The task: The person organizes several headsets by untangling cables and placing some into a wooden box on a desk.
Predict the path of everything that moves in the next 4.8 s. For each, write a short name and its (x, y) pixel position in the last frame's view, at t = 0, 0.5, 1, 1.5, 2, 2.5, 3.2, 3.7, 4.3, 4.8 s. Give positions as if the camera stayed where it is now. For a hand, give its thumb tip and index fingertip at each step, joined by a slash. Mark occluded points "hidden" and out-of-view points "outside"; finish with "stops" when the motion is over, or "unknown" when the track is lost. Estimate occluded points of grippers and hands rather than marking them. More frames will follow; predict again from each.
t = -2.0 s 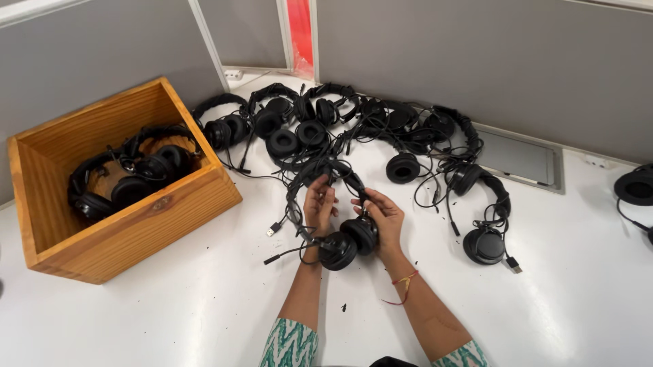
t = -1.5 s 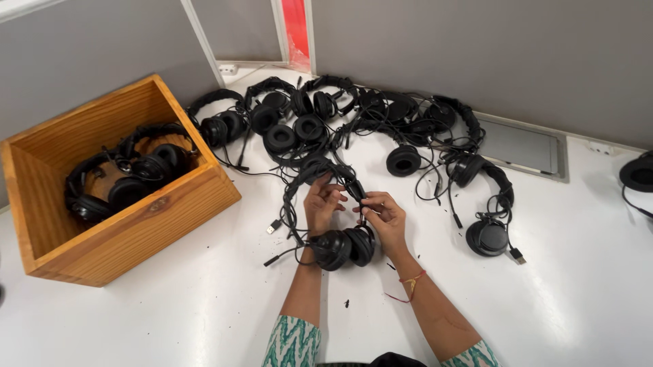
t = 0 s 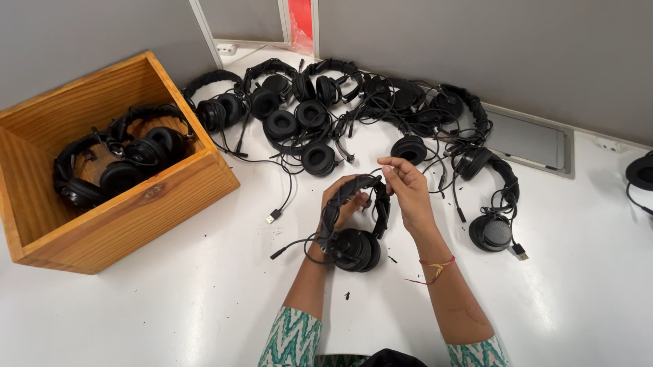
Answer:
black headset with boom microphone and USB cable: (353, 222) (347, 226) (363, 200) (367, 215) (366, 206) (373, 227) (367, 222) stops
left hand: (368, 194)/(363, 178) (327, 184)/(328, 161) (349, 183)/(343, 152) (357, 164)/(356, 161) (337, 160)/(336, 157) (334, 166)/(347, 172) (323, 159)/(339, 162) (333, 163)/(344, 152) (359, 170)/(362, 151) (364, 176)/(363, 154)
right hand: (387, 168)/(380, 164) (391, 169)/(389, 151) (404, 162)/(402, 147) (433, 158)/(436, 147) (438, 164)/(437, 156) (417, 188)/(417, 169) (411, 176)/(413, 163) (435, 167)/(440, 145) (432, 169)/(432, 153) (429, 175)/(434, 147)

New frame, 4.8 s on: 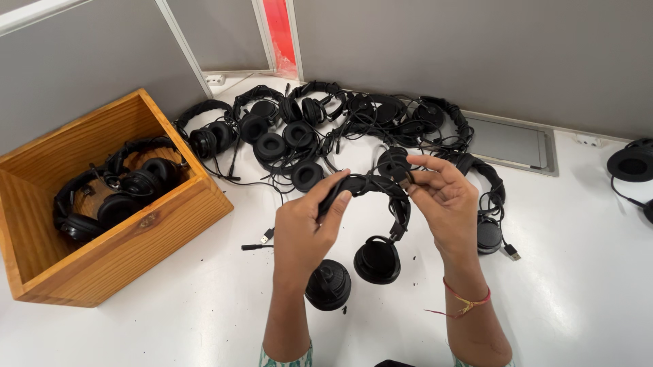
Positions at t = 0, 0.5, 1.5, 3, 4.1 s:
black headset with boom microphone and USB cable: (354, 234) (351, 235) (349, 231) (363, 244) (352, 242)
left hand: (346, 193)/(345, 172) (347, 192)/(344, 171) (335, 192)/(334, 172) (320, 190)/(328, 178) (357, 202)/(350, 189)
right hand: (410, 186)/(412, 159) (395, 200)/(394, 170) (407, 209)/(402, 204) (419, 210)/(429, 219) (383, 203)/(391, 201)

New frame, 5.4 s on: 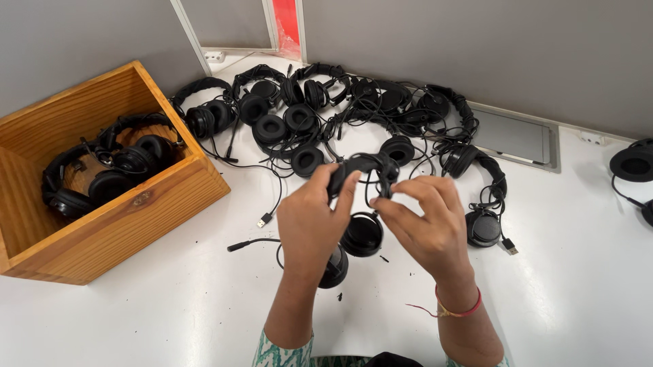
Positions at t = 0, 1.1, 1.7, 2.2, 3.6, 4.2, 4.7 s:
black headset with boom microphone and USB cable: (351, 214) (357, 202) (359, 205) (360, 204) (350, 199) (344, 192) (346, 192)
left hand: (355, 173)/(337, 170) (357, 173)/(339, 179) (359, 174)/(341, 180) (360, 170)/(344, 177) (299, 168)/(303, 184) stops
right hand: (380, 204)/(380, 200) (387, 189)/(394, 183) (391, 196)/(400, 190) (475, 174)/(470, 171) (425, 201)/(410, 197) (418, 223)/(420, 201) (435, 193)/(434, 180)

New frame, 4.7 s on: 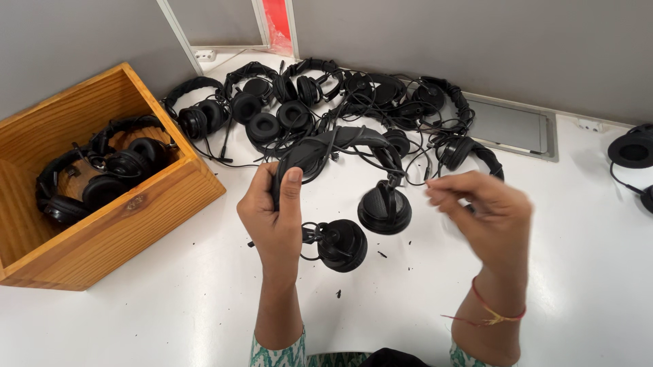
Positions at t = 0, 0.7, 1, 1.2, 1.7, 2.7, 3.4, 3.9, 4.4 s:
black headset with boom microphone and USB cable: (342, 194) (342, 198) (339, 194) (333, 193) (350, 201) (364, 223) (371, 236) (362, 228) (342, 203)
left hand: (294, 168)/(298, 185) (292, 171)/(296, 187) (289, 171)/(293, 188) (293, 168)/(294, 181) (317, 170)/(316, 184) (320, 179)/(326, 191) (340, 191)/(339, 202) (338, 186)/(333, 199) (311, 172)/(310, 183)
right hand: (433, 192)/(432, 179) (405, 227)/(402, 206) (407, 219)/(409, 214) (433, 213)/(443, 212) (417, 218)/(416, 209) (425, 166)/(422, 156) (375, 202)/(376, 172) (429, 160)/(424, 157) (431, 249)/(434, 240)

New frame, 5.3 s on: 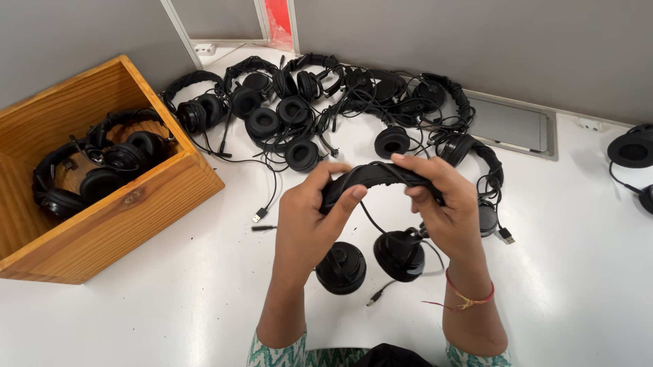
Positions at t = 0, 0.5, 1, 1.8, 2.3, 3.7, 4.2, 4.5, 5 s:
black headset with boom microphone and USB cable: (374, 222) (422, 172) (435, 165) (418, 181) (381, 205) (395, 201) (388, 221) (376, 207) (336, 166)
left hand: (362, 185)/(350, 173) (333, 175)/(330, 168) (385, 199)/(345, 146) (359, 172)/(359, 188) (342, 167)/(348, 186) (362, 184)/(336, 153) (388, 209)/(379, 192) (370, 182)/(356, 181) (284, 156)/(299, 161)
right hand: (405, 183)/(400, 158) (509, 154)/(508, 128) (540, 156)/(534, 130) (494, 146)/(492, 120) (453, 147)/(457, 134) (407, 195)/(413, 170) (399, 216)/(420, 203) (406, 191)/(437, 159) (435, 149)/(472, 111)

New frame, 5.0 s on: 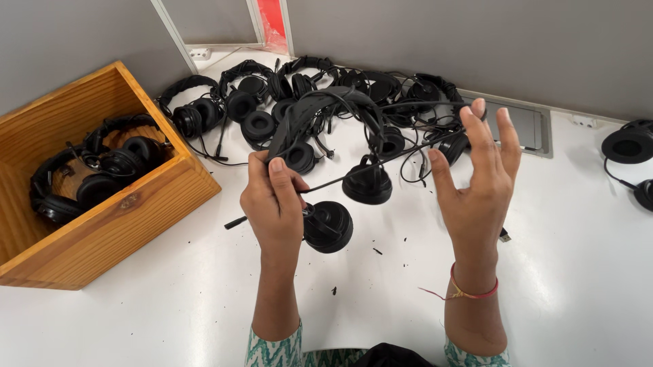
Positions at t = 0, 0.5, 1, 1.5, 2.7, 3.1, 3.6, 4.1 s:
black headset with boom microphone and USB cable: (329, 168) (326, 182) (321, 184) (303, 169) (304, 165) (294, 174) (338, 189) (377, 212)
left hand: (277, 159)/(292, 164) (264, 171)/(285, 174) (232, 183)/(261, 187) (207, 189)/(242, 190) (257, 161)/(277, 163) (285, 160)/(299, 143) (328, 217)/(338, 138) (374, 236)/(383, 173)
right hand: (427, 149)/(462, 112) (393, 196)/(397, 173) (399, 207)/(387, 196) (383, 214)/(374, 204) (484, 222)/(475, 227) (565, 221)/(526, 214) (438, 177)/(444, 159) (405, 182)/(405, 140)

